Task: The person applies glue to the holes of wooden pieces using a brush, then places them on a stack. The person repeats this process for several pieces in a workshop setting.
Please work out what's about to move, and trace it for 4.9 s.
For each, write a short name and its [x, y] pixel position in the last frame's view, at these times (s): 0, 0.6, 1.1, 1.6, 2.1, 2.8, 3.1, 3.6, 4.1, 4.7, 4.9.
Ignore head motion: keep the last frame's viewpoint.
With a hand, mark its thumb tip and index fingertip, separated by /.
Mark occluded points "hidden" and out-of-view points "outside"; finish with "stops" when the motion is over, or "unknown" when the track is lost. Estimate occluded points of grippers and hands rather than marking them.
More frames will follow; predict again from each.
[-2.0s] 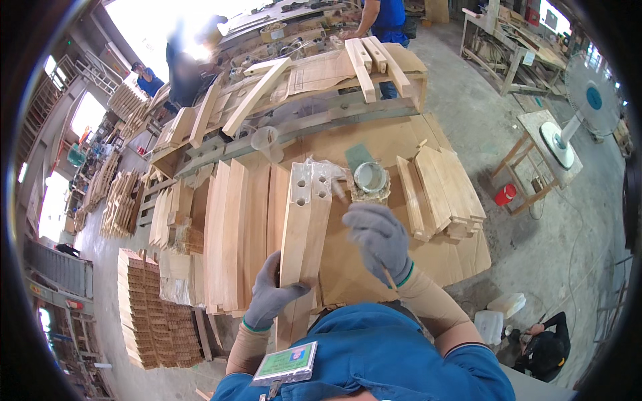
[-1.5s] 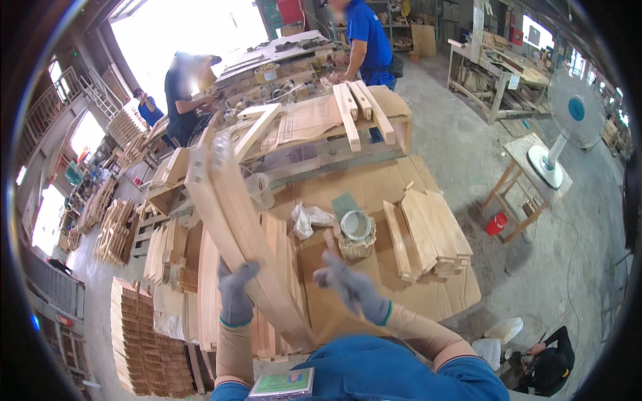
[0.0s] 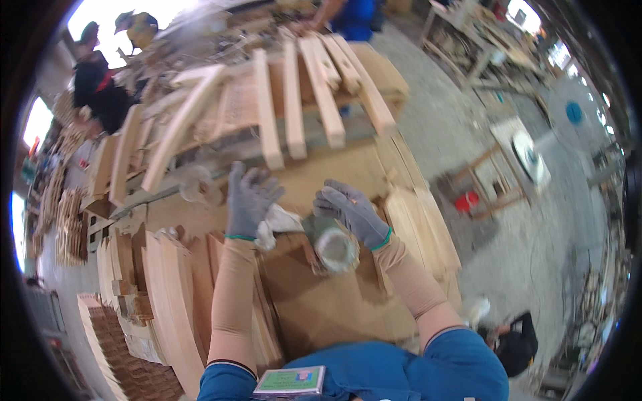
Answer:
thin glue brush: hidden [440, 289] [429, 293] [418, 297] [410, 294] [389, 286] [387, 275] [374, 273] [380, 270] [365, 288] [369, 286]
short drilled wooden piece: [382, 259] [382, 259] [367, 241] [360, 255] [359, 327] [278, 301] [280, 243] [306, 235] [299, 241] stops
short drilled wooden piece: [394, 259] [394, 259] [378, 244] [372, 262] [374, 332] [298, 306] [298, 249] [323, 238] [317, 243] stops
left hand: [236, 169]/[262, 167] [348, 299]/[358, 299] [386, 276]/[371, 261] [370, 289]/[355, 259] [345, 368]/[347, 336] [300, 335]/[291, 298] [293, 273]/[288, 235] [323, 262]/[305, 224] [322, 265]/[301, 232] stops
right hand: [332, 187]/[324, 185] [415, 289]/[438, 276] [392, 294]/[402, 282] [393, 306]/[404, 294] [378, 313]/[378, 300] [409, 300]/[400, 277] [391, 275]/[388, 271] [360, 266]/[363, 263] [368, 270]/[371, 267] [358, 290]/[360, 283] [358, 287]/[361, 281]

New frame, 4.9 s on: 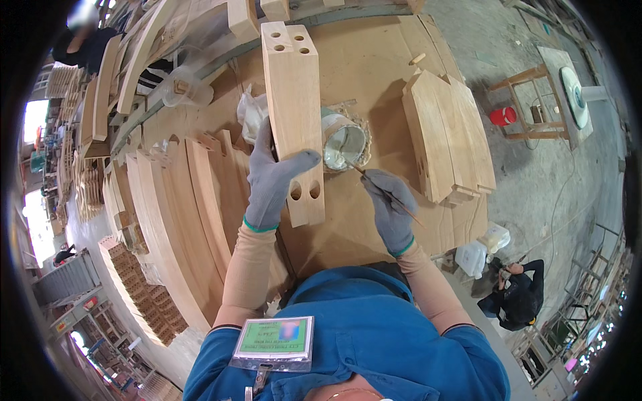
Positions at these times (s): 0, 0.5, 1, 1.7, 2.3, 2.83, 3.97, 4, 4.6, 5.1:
thin glue brush: [382, 190] [397, 174] [451, 383] outside [285, 379] outside [393, 146] [390, 148] [391, 149] [390, 158]
short drilled wooden piece: [284, 125] [260, 151] [272, 283] [287, 321] [291, 319] [288, 314] [255, 299] [256, 298] [255, 287] [257, 287]
short drilled wooden piece: [307, 125] [285, 150] [297, 286] [311, 324] [315, 322] [313, 317] [278, 297] [279, 296] [277, 283] [280, 283]
left hand: [314, 156]/[289, 111] [289, 188]/[265, 141] [288, 337]/[279, 276] [303, 363]/[293, 301] [305, 360]/[298, 307] [305, 357]/[295, 303] [286, 337]/[270, 296] [286, 336]/[270, 294] [284, 326]/[268, 285] [286, 326]/[272, 284]
right hand: [367, 191]/[371, 182] [396, 172]/[396, 168] [401, 394]/[401, 366] outside/[278, 399] [262, 379]/[290, 361] outside/[339, 391] [370, 143]/[373, 144] [371, 144]/[374, 145] [371, 145]/[375, 147] [383, 150]/[385, 152]

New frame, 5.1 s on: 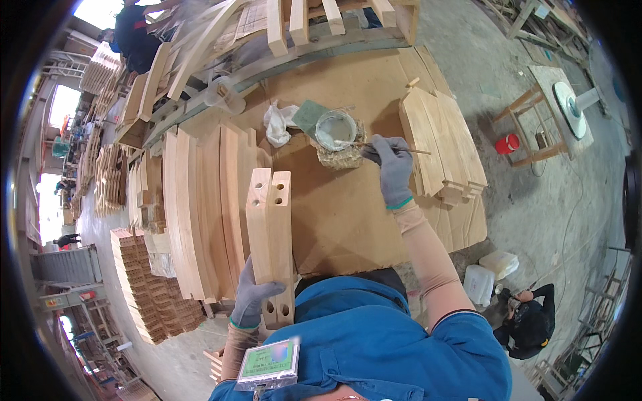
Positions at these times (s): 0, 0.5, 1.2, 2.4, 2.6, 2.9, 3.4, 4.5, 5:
thin glue brush: [383, 146] [378, 127] [312, 153] [389, 138] [391, 146] [390, 154] [380, 179] [380, 116] [305, 151]
short drilled wooden piece: [260, 247] [269, 243] [278, 246] [279, 136] [312, 118] [325, 117] [315, 122] [255, 189] [262, 245]
short drilled wooden piece: [281, 247] [289, 246] [299, 249] [297, 142] [329, 124] [339, 123] [332, 127] [276, 193] [285, 250]
left hand: [278, 287]/[273, 251] [286, 288]/[278, 247] [292, 298]/[282, 248] [290, 167]/[287, 136] [317, 143]/[316, 110] [328, 147]/[321, 114] [325, 152]/[315, 119] [270, 241]/[263, 197] [275, 303]/[268, 246]
right hand: [377, 139]/[379, 142] [380, 116]/[377, 120] [285, 180]/[305, 179] [374, 136]/[377, 135] [379, 145]/[382, 142] [377, 148]/[381, 142] [371, 176]/[374, 172] [388, 103]/[384, 110] [274, 182]/[295, 181]

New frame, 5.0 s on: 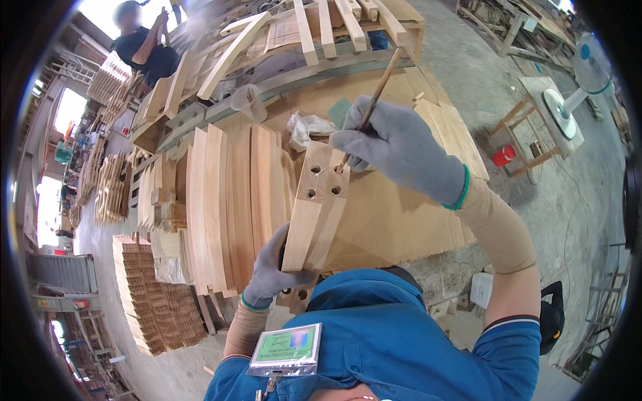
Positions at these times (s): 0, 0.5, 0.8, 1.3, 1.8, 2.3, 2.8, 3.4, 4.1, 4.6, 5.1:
thin glue brush: [369, 110] [387, 122] [404, 129] [376, 206] [398, 184] [348, 213] [341, 34] [320, 10] [419, 76] [437, 105] [440, 152]
short drilled wooden piece: [302, 221] [308, 231] [313, 225] [304, 209] [302, 204] [276, 144] [242, 95] [258, 41] [291, 16] stops
short drilled wooden piece: [324, 225] [330, 235] [336, 229] [327, 210] [325, 206] [310, 136] [316, 22] [312, 8] [311, 13] stops
left hand: [314, 277]/[305, 225] [318, 287]/[311, 233] [322, 279]/[314, 226] [324, 254]/[305, 207] [320, 248]/[305, 200] [292, 160]/[292, 136] [233, 89]/[256, 94] [265, 36]/[265, 34] [315, 35]/[293, 25] [299, 56]/[268, 44] [226, 220]/[190, 208]
right hand: [344, 132]/[358, 135] [355, 144]/[378, 146] [378, 135]/[399, 138] [356, 196]/[368, 197] [378, 175]/[377, 173] [323, 200]/[339, 145] [320, 36]/[334, 14] [309, 22]/[314, 3] [401, 81]/[411, 63] [423, 98]/[418, 93] [422, 145]/[416, 141]

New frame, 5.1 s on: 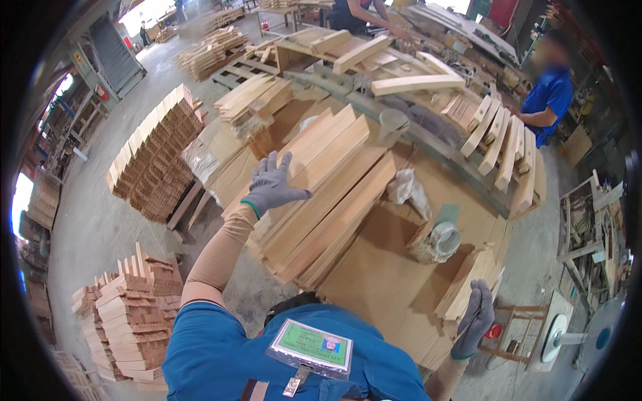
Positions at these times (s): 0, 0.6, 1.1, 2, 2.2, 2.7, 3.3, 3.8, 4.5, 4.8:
thin glue brush: [481, 306] [406, 297] [407, 318] [482, 204] [437, 141] [409, 120] [430, 130] [472, 175] [425, 242] [432, 273]
white rag: [408, 191] [408, 191] [408, 191] [423, 200] [416, 196] [415, 197] [417, 195] [425, 165] [421, 171] [405, 152]
flat wooden stirring stick: hidden hidden hidden hidden [406, 119] [397, 121] [418, 126] [459, 159] [426, 225] [427, 231]
left hand: [311, 195]/[290, 153] [289, 221]/[286, 180] [321, 210]/[321, 171] [432, 198]/[427, 178] [423, 195]/[417, 177] [421, 209]/[416, 189] [418, 193]/[418, 186] [410, 150]/[424, 146] [429, 162]/[430, 165] [412, 144]/[412, 141]
right hand: [478, 292]/[477, 286] [393, 289]/[398, 282] [405, 305]/[412, 296] [469, 197]/[477, 193] [428, 142]/[427, 136] [402, 124]/[400, 120] [423, 124]/[422, 121] [460, 169]/[458, 164] [421, 236]/[427, 237] [429, 264]/[432, 266]

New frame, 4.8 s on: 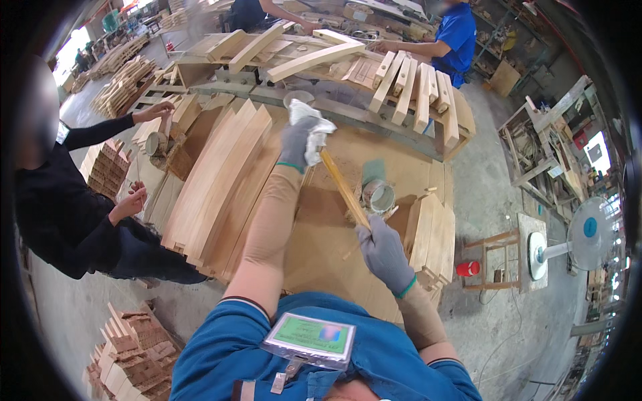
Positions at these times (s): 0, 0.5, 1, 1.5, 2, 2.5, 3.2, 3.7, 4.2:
thin glue brush: [369, 233] [340, 192] [406, 271] [423, 270] [392, 275] [395, 273] [468, 259] [432, 264] [483, 279]
white rag: [312, 128] [324, 146] [332, 140] [349, 180] [342, 177] [355, 156] [382, 159] stops
flat wooden stirring stick: [346, 193] [338, 196] [389, 228] [413, 264] [384, 277] [391, 275] [458, 258] [442, 282] [489, 272]
glue cup with green tab: [378, 196] [378, 196] [378, 196] [378, 196] [378, 196] [378, 196] [389, 203] [393, 228] [420, 227]
left hand: [317, 119]/[318, 117] [338, 152]/[328, 130] [332, 130]/[331, 124] [357, 164]/[357, 159] [358, 138]/[353, 128] [354, 171]/[347, 158] [384, 185]/[386, 187] [391, 216]/[404, 205] [406, 202]/[406, 196]
right hand: [363, 225]/[367, 226] [342, 208]/[346, 206] [396, 256]/[399, 254] [404, 266]/[411, 262] [375, 275]/[380, 273] [379, 275]/[383, 274] [444, 257]/[444, 251] [429, 279]/[427, 273] [471, 262]/[471, 255]

